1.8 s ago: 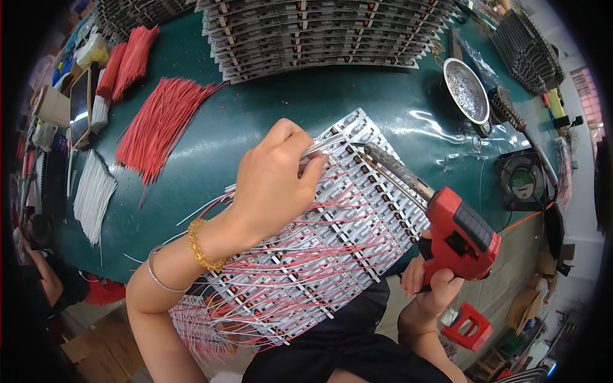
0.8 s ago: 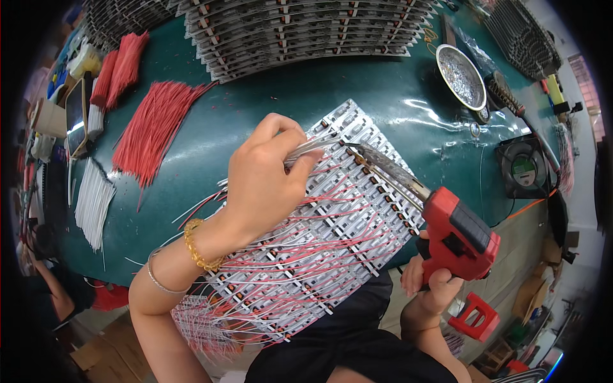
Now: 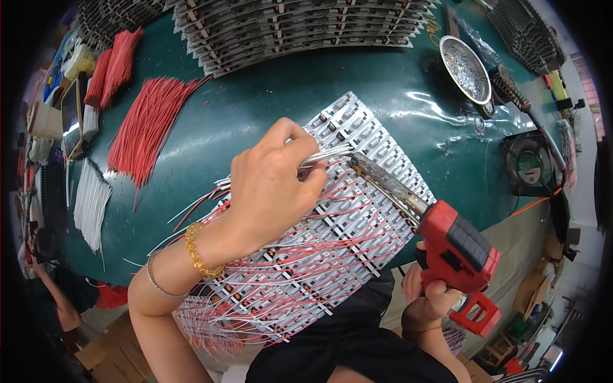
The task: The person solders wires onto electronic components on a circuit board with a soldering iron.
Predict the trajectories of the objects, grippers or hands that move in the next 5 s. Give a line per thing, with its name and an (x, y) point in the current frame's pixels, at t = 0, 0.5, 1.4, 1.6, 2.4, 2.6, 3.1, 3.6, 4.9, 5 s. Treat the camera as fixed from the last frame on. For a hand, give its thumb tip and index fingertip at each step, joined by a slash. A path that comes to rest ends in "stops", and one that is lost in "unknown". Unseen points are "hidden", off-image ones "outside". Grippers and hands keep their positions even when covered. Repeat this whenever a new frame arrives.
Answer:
red soldering gun: (445, 230) (462, 221) (462, 223) (464, 240) (446, 250) (446, 248) (440, 239) (443, 240) (438, 251) (440, 252)
bunch of white wires: (310, 160) (307, 155) (319, 154) (311, 167) (320, 174) (321, 173) (325, 166) (330, 167) (329, 189) (328, 189)
left hand: (319, 162)/(312, 158) (318, 160)/(308, 158) (324, 167)/(310, 159) (318, 171)/(307, 164) (318, 178)/(311, 171) (318, 178)/(311, 170) (320, 171)/(311, 166) (325, 173)/(313, 168) (334, 182)/(322, 184) (328, 184)/(321, 183)
right hand: (438, 287)/(423, 240) (461, 272)/(427, 230) (464, 279)/(430, 231) (460, 297)/(430, 240) (432, 303)/(415, 260) (438, 303)/(419, 253) (430, 291)/(413, 248) (428, 295)/(417, 250) (428, 304)/(413, 262) (427, 305)/(414, 263)

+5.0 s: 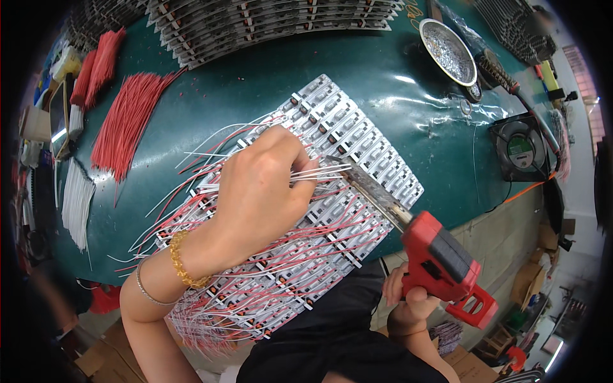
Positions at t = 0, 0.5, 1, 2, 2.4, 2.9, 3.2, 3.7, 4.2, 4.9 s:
red soldering gun: (428, 240) (446, 246) (450, 252) (435, 252) (443, 256) (447, 256) (452, 258) (436, 261) (444, 263) (456, 271)
bunch of white wires: (303, 175) (306, 171) (300, 169) (313, 177) (317, 176) (313, 179) (315, 180) (323, 186) (331, 189) (291, 138)
left hand: (302, 170)/(294, 169) (305, 168)/(299, 167) (307, 172)/(303, 165) (314, 180)/(307, 173) (315, 181)/(308, 175) (321, 186)/(313, 177) (322, 190)/(315, 180) (323, 187)/(318, 182) (321, 189)/(320, 183) (303, 145)/(304, 143)
right hand: (416, 298)/(401, 253) (431, 300)/(414, 247) (436, 304)/(420, 252) (425, 308)/(403, 263) (423, 310)/(412, 260) (432, 308)/(420, 254) (434, 312)/(424, 258) (428, 314)/(407, 267) (430, 313)/(418, 261) (441, 318)/(429, 267)

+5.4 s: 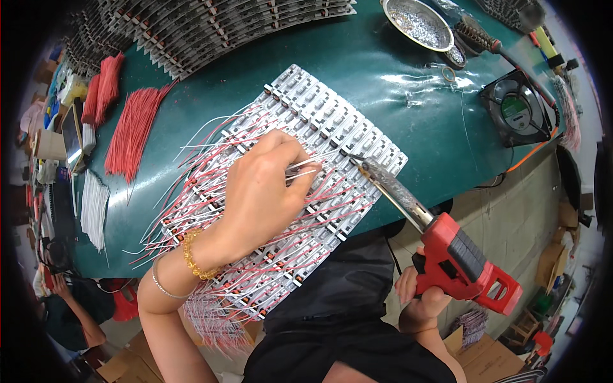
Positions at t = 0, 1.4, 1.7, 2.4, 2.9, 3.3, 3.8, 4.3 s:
red soldering gun: (443, 241) (434, 249) (431, 249) (450, 232) (467, 231) (467, 245) (440, 256) (445, 258)
bunch of white wires: (299, 169) (311, 181) (311, 182) (322, 178) (280, 121) (314, 169) (324, 199) (330, 201)
left hand: (309, 171)/(300, 167) (318, 179)/(311, 175) (319, 180)/(312, 177) (334, 179)/(320, 172) (282, 143)/(284, 130) (318, 167)/(310, 163) (327, 192)/(321, 192) (334, 192)/(323, 190)
right hand: (438, 298)/(417, 242) (426, 303)/(411, 253) (415, 304)/(410, 260) (432, 284)/(425, 236) (460, 274)/(440, 226) (460, 295)/(435, 244) (439, 308)/(415, 256) (437, 311)/(418, 258)

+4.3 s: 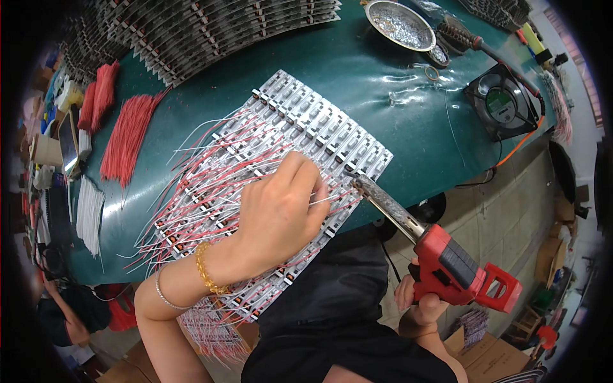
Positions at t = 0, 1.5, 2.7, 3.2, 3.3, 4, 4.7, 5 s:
red soldering gun: (437, 252) (443, 255) (458, 260) (437, 267) (437, 270) (491, 246) hidden hidden
circuit board panel with red and white leads: (270, 190) (270, 190) (270, 190) (270, 190) (270, 190) (270, 190) (263, 200) (167, 308)
bunch of white wires: (318, 199) (333, 215) (343, 202) (340, 205) (340, 205) hidden hidden hidden
left hand: (322, 191)/(311, 188) (331, 197)/(324, 197) (333, 204)/(329, 205) (338, 204)/(329, 210) (338, 203)/(329, 210) (307, 284)/(304, 275) (258, 280)/(268, 269) (191, 356)/(195, 355)
right hand: (433, 304)/(410, 255) (437, 304)/(417, 255) (453, 308)/(427, 257) (429, 312)/(410, 308) (420, 307)/(411, 305) (452, 276)/(465, 237) unknown

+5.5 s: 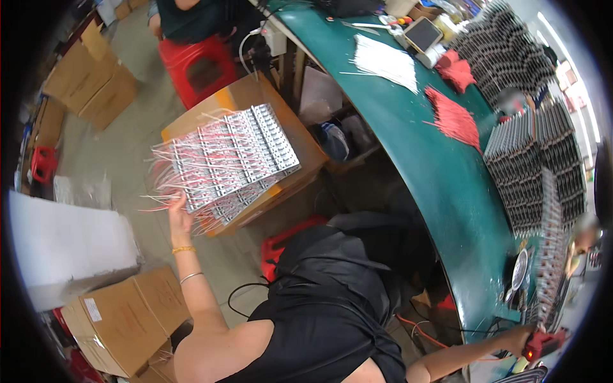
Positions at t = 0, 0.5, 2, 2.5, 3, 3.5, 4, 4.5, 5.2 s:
red soldering gun: (546, 342) (496, 317) (470, 292) (469, 290) (470, 291) (473, 305) (475, 309) (454, 316) (469, 308)
circuit board panel with red and white leads: (235, 155) (285, 169) stops
white circuit board panel: (550, 249) (465, 251) (474, 261) stops
small bunch of red wires: hidden hidden hidden (456, 132) (460, 160) (461, 193) (449, 200) (449, 204) (452, 208)
left hand: (182, 195)/(184, 187) (170, 154)/(165, 150) (455, 127)/(455, 124) (469, 134)/(468, 131) (472, 153)/(471, 152) (464, 198)/(461, 192) (462, 211)/(461, 206) (460, 214)/(461, 210) (463, 216)/(463, 212)
right hand: (541, 321)/(546, 329) (489, 309)/(500, 315) (462, 292)/(480, 296) (466, 292)/(481, 296) (468, 293)/(481, 297) (467, 300)/(479, 304) (464, 320)/(461, 304) (434, 322)/(430, 313) (459, 316)/(451, 302)

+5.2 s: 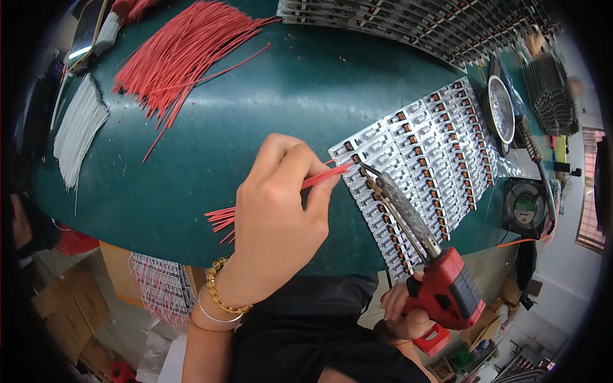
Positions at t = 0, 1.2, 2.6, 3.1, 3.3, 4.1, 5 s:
red soldering gun: (443, 274) (440, 281) (432, 285) (434, 286) (433, 285) (434, 288) (441, 297)
small bunch of red wires: (283, 193) (281, 196) (289, 215) (287, 214) (287, 215) (285, 215) (292, 226)
left hand: (322, 174)/(311, 173) (324, 180)/(314, 179) (328, 194)/(319, 194) (326, 192)/(317, 195) (325, 193)/(316, 195) (323, 190)/(315, 191) (331, 202)/(324, 202)
right hand: (417, 319)/(414, 265) (408, 323)/(405, 280) (404, 329)/(403, 285) (405, 329)/(403, 284) (414, 320)/(400, 291) (408, 325)/(406, 281) (414, 342)/(409, 287)

